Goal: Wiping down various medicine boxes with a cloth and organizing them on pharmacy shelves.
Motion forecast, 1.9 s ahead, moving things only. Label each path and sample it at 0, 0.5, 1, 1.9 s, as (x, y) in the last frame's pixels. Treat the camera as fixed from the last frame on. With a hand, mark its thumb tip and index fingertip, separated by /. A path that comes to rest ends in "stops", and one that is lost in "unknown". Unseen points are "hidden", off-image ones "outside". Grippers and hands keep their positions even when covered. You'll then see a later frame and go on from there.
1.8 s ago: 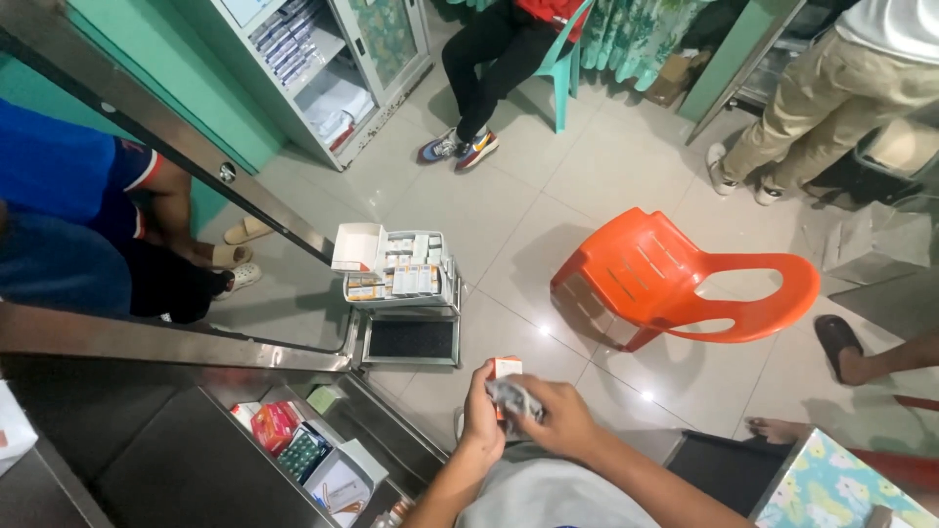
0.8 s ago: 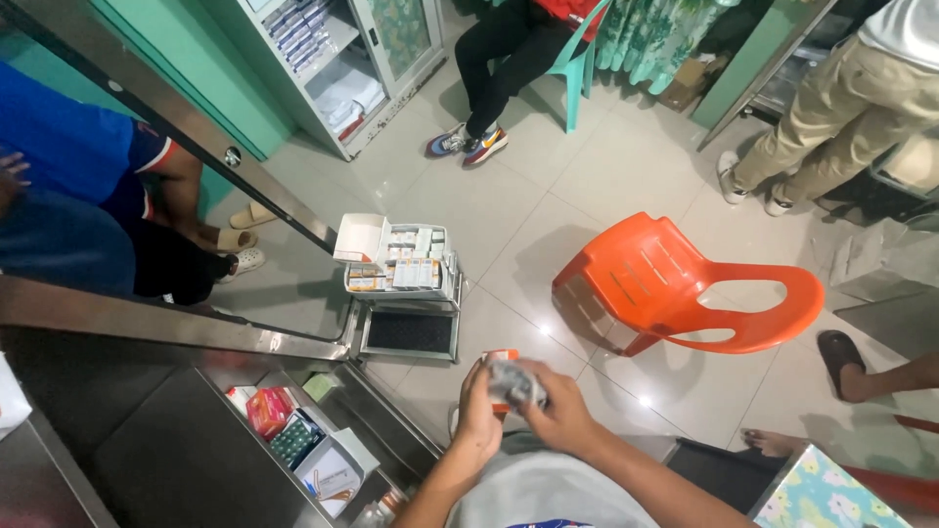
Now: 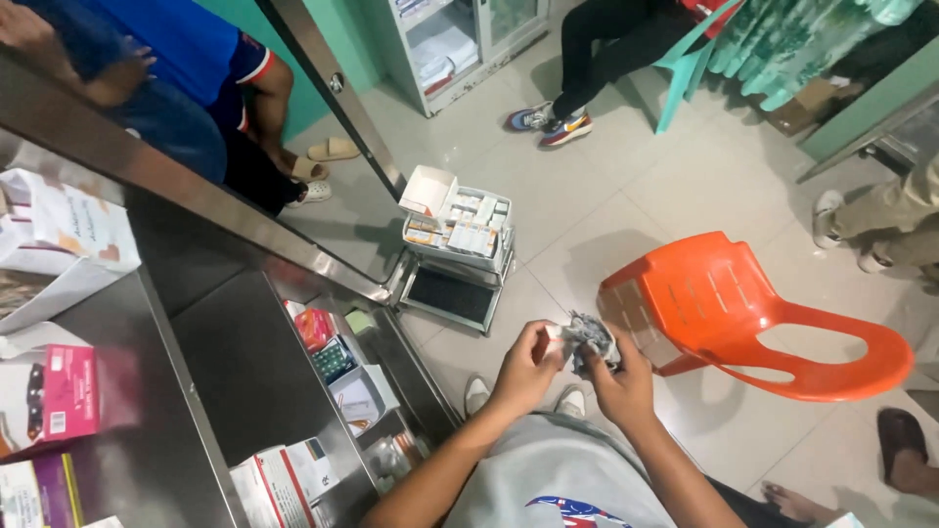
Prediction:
grey cloth: (590, 342) (583, 345) (573, 348) (570, 345)
right hand: (589, 349)/(595, 324) (577, 351)/(581, 327) (571, 358)/(575, 331) (566, 359)/(568, 330)

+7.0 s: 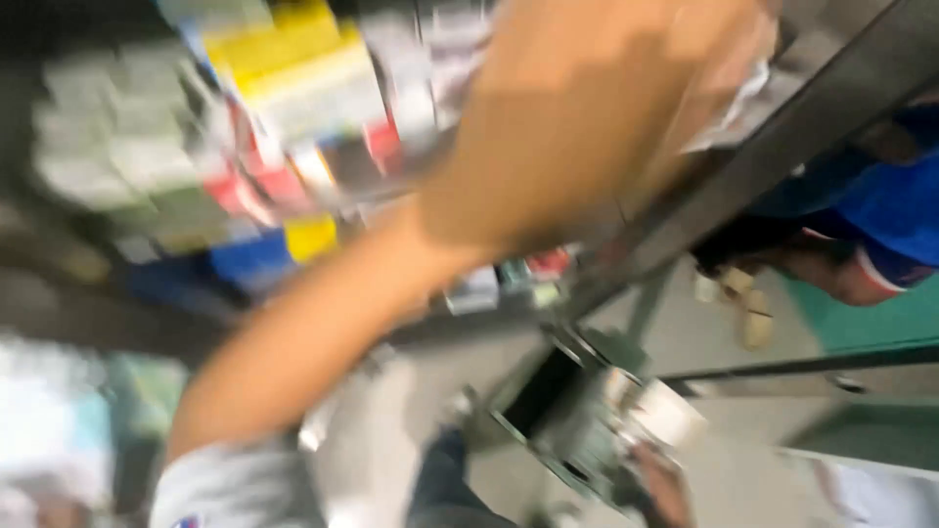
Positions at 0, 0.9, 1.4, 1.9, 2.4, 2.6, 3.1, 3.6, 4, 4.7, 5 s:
grey cloth: hidden (419, 369) (225, 403) outside outside outside outside outside outside outside outside
orange and white medicine box: hidden hidden hidden hidden hidden hidden hidden outside outside (341, 527) outside
orange plastic chair: hidden outside (386, 394) (419, 480) (419, 480) (419, 480) (419, 480) (419, 480) hidden hidden hidden
left hand: (718, 5)/(692, 51) outside (409, 409)/(416, 412) (257, 467)/(262, 443) outside outside outside outside outside (324, 519)/(345, 501) outside/(346, 520)
right hand: (634, 452)/(618, 464) (405, 376)/(408, 369) (241, 436)/(245, 420) outside outside outside (627, 483)/(627, 468) outside outside outside outside

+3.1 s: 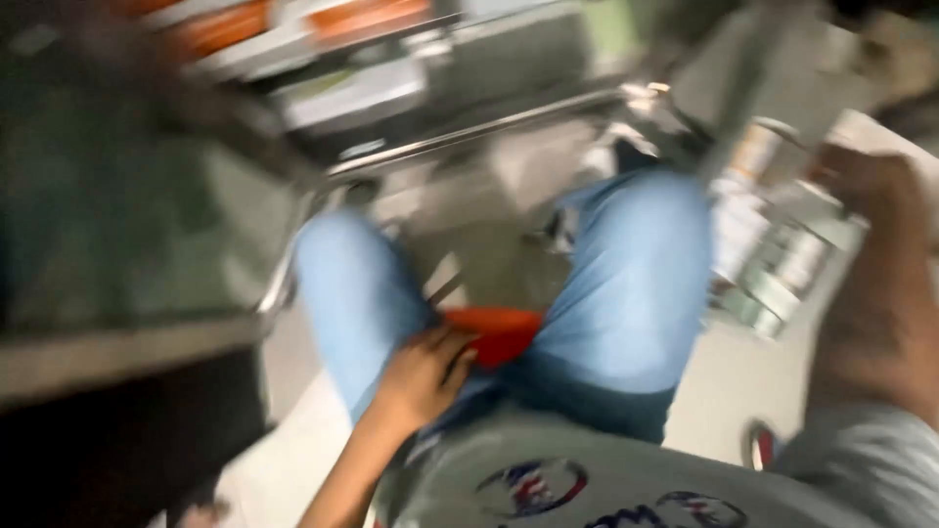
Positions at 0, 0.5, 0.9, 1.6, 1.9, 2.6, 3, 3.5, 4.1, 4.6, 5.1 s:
grey cloth: (718, 304) (610, 355) (501, 407) (357, 410) (371, 371) (388, 388) (408, 397) (382, 423) (402, 412) (372, 416) (380, 396)
orange and white medicine box: hidden (810, 161) (447, 345) (386, 309) (378, 330) (368, 366) (377, 354) (378, 343) (383, 352) (392, 341) (372, 364)
left hand: (470, 362)/(475, 347) (497, 386)/(494, 339) (439, 345)/(451, 309) (347, 299)/(374, 262) (349, 310)/(381, 272) (339, 349)/(382, 296) (344, 338)/(366, 282) (338, 333)/(358, 291) (380, 355)/(390, 292) (362, 339)/(399, 286) (345, 322)/(396, 297)
right hand: (810, 180)/(799, 164) (822, 207)/(772, 182) (499, 393)/(489, 319) (352, 412)/(327, 387) (366, 377)/(344, 354) (387, 384)/(360, 365) (396, 400)/(385, 373) (386, 414)/(366, 401) (393, 424)/(389, 387) (381, 425)/(371, 399) (377, 418)/(368, 384)

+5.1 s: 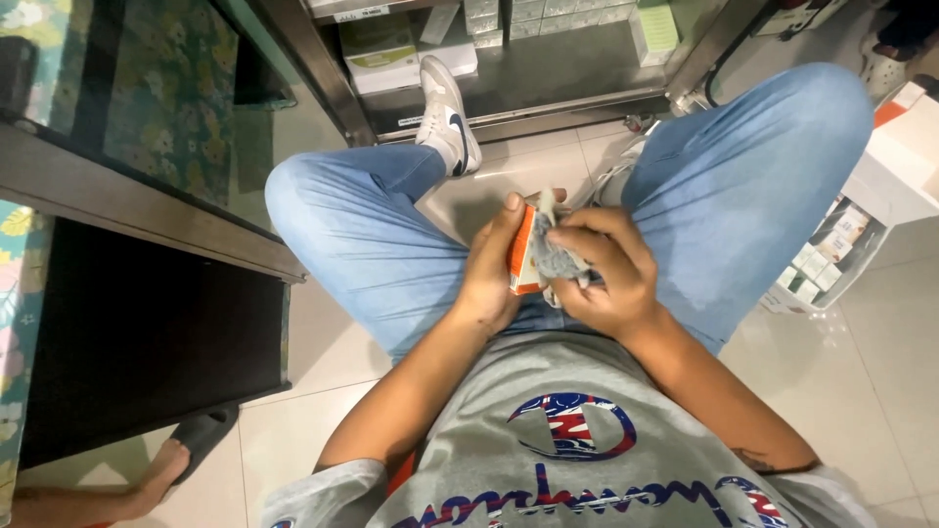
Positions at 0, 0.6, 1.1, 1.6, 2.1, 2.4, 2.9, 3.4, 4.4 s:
grey cloth: (558, 252) (545, 270) (564, 256) (569, 267) (547, 287) (551, 276) (526, 276) (558, 277) (577, 254)
orange and white medicine box: (527, 248) (527, 240) (533, 248) (546, 260) (539, 235) (517, 231) (516, 218) (527, 223) (535, 233)
left hand: (520, 200)/(556, 194) (513, 194)/(553, 190) (520, 195)/(562, 193) (539, 202)/(566, 210) (523, 202)/(549, 193) (500, 193)/(518, 191) (502, 194)/(512, 196) (510, 201)/(510, 192) (536, 223)/(549, 177)
right hand: (551, 272)/(549, 241) (542, 287)/(539, 252) (553, 265)/(552, 248) (562, 277)/(564, 252) (547, 289)/(541, 267) (552, 274)/(543, 258) (541, 274)/(525, 270) (568, 273)/(557, 264) (578, 234)/(577, 211)

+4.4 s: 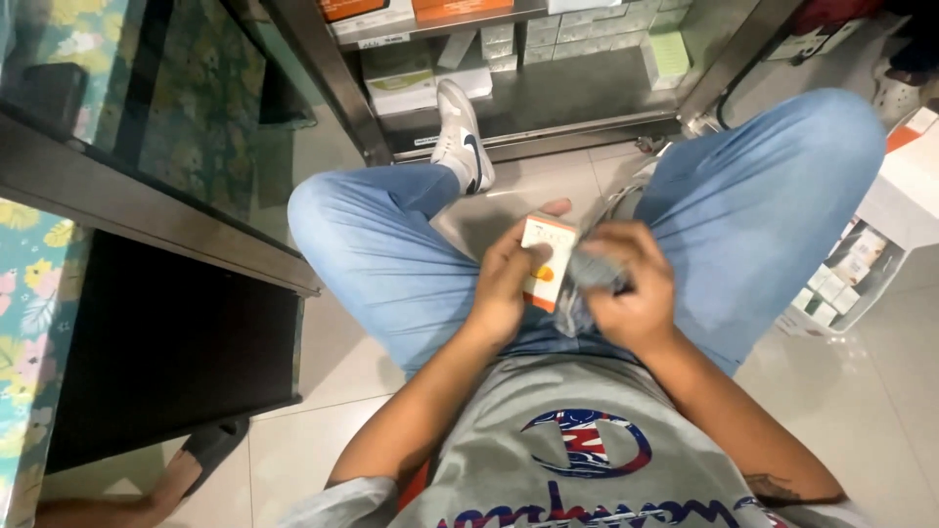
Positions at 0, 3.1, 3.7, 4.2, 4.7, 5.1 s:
grey cloth: (587, 282) hidden hidden (937, 184) (559, 290) (578, 278)
orange and white medicine box: hidden hidden (888, 170) (923, 107) (540, 241) (533, 243)
left hand: (547, 251)/(560, 208) (504, 291)/(498, 268) (513, 297)/(503, 276) (526, 294)/(522, 269) (527, 255)/(529, 234) (526, 241)/(535, 246)
right hand: (587, 263)/(587, 241) (925, 52)/outside (868, 177)/(897, 152) outside/(920, 102) (534, 248)/(549, 201) (583, 205)/(586, 193)

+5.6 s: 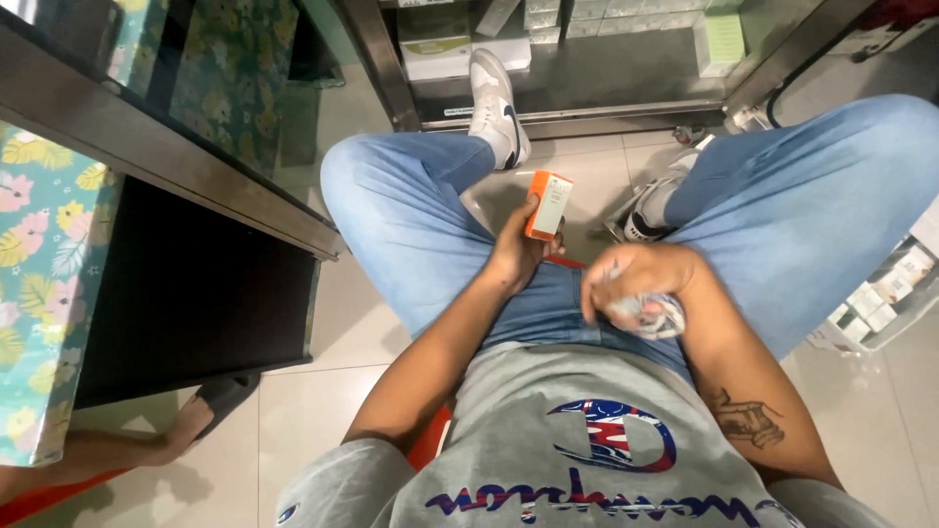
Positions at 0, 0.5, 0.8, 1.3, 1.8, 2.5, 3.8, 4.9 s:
grey cloth: (646, 312) (613, 207) (563, 208) (569, 211) (570, 197) (557, 224) (560, 216) (542, 240)
orange and white medicine box: (547, 205) (561, 210) (533, 201) (524, 197) (538, 215) (533, 221) (533, 225) (526, 229)
left hand: (534, 195)/(558, 213) (549, 197)/(571, 208) (516, 194)/(537, 188) (507, 188)/(530, 185) (526, 203)/(532, 178) (520, 201)/(530, 180) (520, 187)/(545, 179) (519, 194)/(541, 196)
right hand: (596, 306)/(587, 319) (642, 213)/(652, 170) (569, 218)/(563, 206) (566, 214)/(564, 197) (561, 198)/(559, 179) (544, 229)/(542, 215) (544, 224)/(544, 189) (528, 247)/(522, 230)

